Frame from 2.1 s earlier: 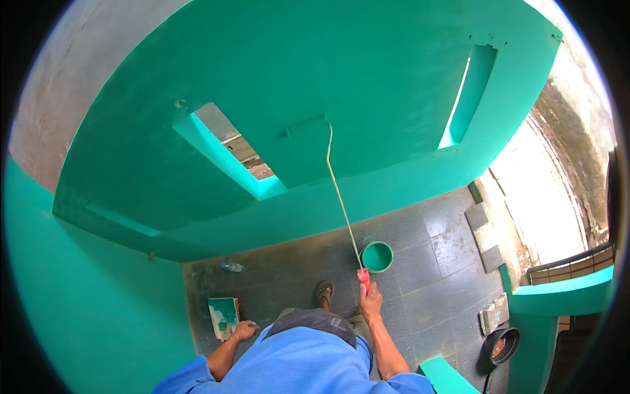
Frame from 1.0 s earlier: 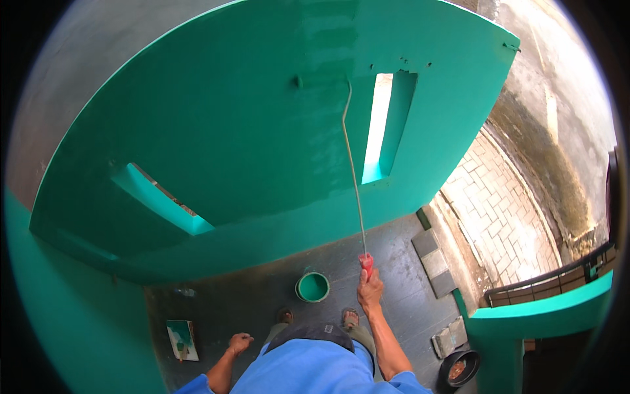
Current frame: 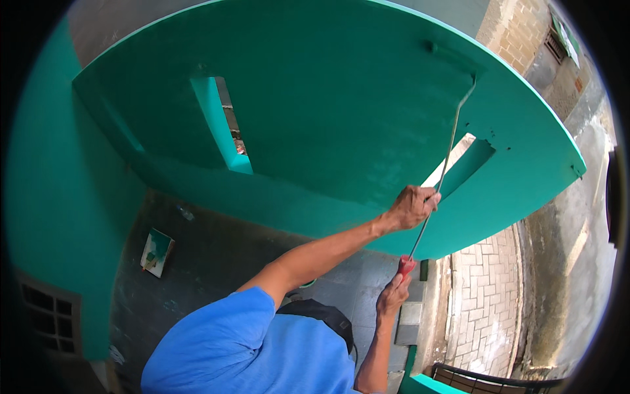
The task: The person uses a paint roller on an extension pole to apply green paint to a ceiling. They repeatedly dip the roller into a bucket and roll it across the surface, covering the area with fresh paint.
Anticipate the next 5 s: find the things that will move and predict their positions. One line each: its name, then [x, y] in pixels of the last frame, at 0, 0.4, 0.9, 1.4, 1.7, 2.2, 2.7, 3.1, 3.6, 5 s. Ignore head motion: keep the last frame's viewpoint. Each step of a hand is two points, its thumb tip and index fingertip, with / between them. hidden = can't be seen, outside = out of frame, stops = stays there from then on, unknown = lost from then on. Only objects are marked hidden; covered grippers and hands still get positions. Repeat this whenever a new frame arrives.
long paint roller with red handle: [445, 167] [453, 154] [324, 179] [306, 157] [302, 154] [296, 145] [278, 177] [267, 111] [276, 217] [450, 183]
left hand: [440, 196]/[434, 203] [443, 189]/[440, 195] [314, 213]/[318, 206] [201, 236]/[198, 226] [196, 253]/[194, 245] [200, 250]/[198, 241] [192, 258]/[190, 249] [190, 258]/[187, 250] [198, 261]/[197, 254] [452, 204]/[451, 209]
right hand: [400, 273]/[400, 273] [403, 274]/[401, 276] [314, 283]/[319, 283] [269, 253]/[275, 255] [262, 250]/[268, 253] [255, 240]/[262, 245] [250, 268]/[257, 272] [242, 215]/[249, 220] [252, 296]/[257, 302] [417, 281]/[417, 278]

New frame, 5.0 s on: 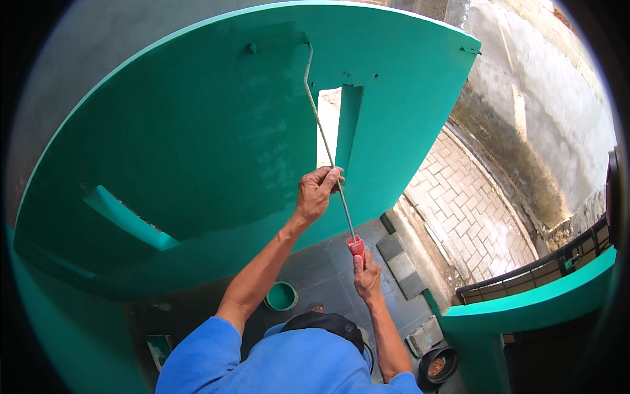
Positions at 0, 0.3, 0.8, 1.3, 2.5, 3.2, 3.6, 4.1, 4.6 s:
long paint roller with red handle: [328, 150] [332, 156] [312, 133] [298, 129] [297, 166] [299, 199] [293, 177] [295, 160] [287, 131]
left hand: [337, 170]/[343, 174] [343, 180]/[346, 185] [326, 158]/[331, 163] [306, 160]/[310, 160] [275, 312]/[271, 316] unknown
right hand: [357, 257]/[358, 253] [365, 260]/[367, 256] [348, 244]/[349, 242] [325, 244]/[328, 242] [329, 260]/[334, 259] [331, 281]/[337, 280] [319, 270]/[325, 271] [308, 265]/[313, 264] [304, 246]/[310, 246]

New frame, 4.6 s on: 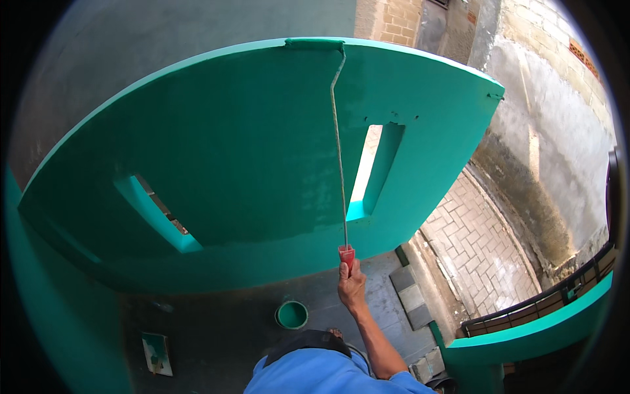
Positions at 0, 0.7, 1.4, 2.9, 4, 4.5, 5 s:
long paint roller with red handle: [340, 158] [371, 182] [358, 224] [370, 276] [357, 245] [363, 243] [362, 237]
right hand: [343, 264]/[348, 264] [378, 277]/[378, 276] [369, 303]/[371, 303] [402, 322]/[400, 301] [374, 263]/[376, 248] [377, 250]/[380, 240] [379, 241]/[382, 233]

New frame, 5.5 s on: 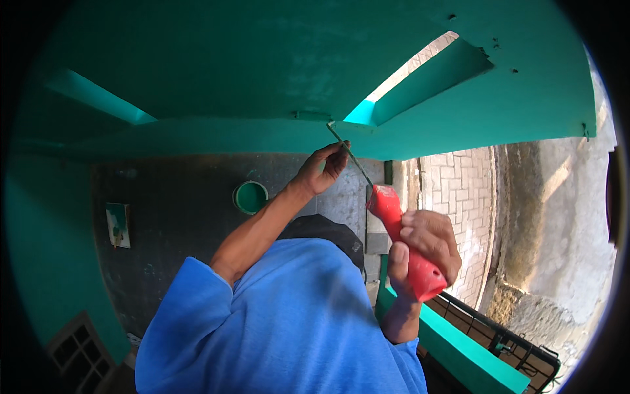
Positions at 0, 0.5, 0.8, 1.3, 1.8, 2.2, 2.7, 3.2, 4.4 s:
long paint roller with red handle: [369, 181] [377, 175] [402, 185] [355, 169] [362, 170] [376, 177] [423, 191] [440, 179] [491, 207]
left hand: [336, 143]/[340, 142] [339, 137]/[343, 137] [349, 139]/[354, 138] [322, 141]/[325, 139] [325, 137]/[329, 136] [332, 136]/[336, 135] [363, 135]/[367, 134] [390, 131]/[403, 133] [425, 135]/[439, 138]
right hand: [392, 235]/[406, 227] [413, 228]/[425, 219] [451, 258]/[460, 244] [384, 205]/[395, 201] [400, 217]/[413, 210] [414, 231]/[428, 226] [510, 335]/[512, 305] unknown

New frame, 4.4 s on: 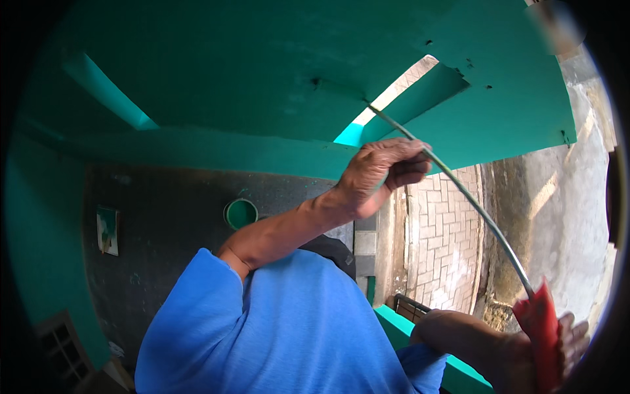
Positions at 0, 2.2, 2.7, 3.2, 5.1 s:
long paint roller with red handle: [461, 187] [509, 148] [440, 169] [356, 178] [431, 112]
left hand: [406, 143]/[419, 146] [434, 99]/[452, 108] [362, 129]/[367, 131] [316, 146]/[321, 145] [363, 95]/[375, 100]

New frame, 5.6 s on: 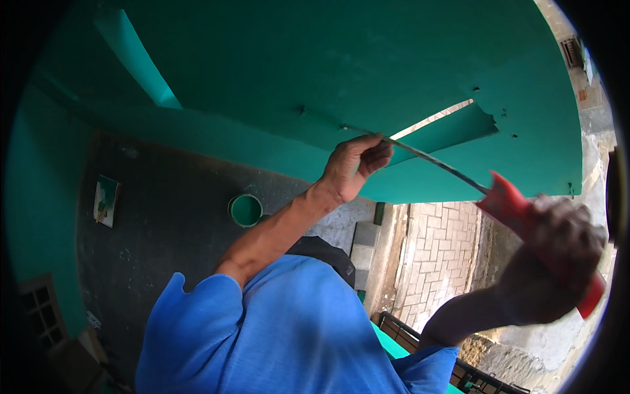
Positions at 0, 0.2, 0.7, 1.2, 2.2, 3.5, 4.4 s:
long paint roller with red handle: [458, 174] [513, 164] [382, 195] [452, 313] [253, 275] [247, 242] [245, 252]
left hand: [378, 132]/[385, 135] [486, 146]/[495, 161] [340, 154]/[344, 154] [438, 221]/[441, 223] [191, 240]/[190, 241] [118, 289]/[122, 290] [124, 274]/[126, 277]

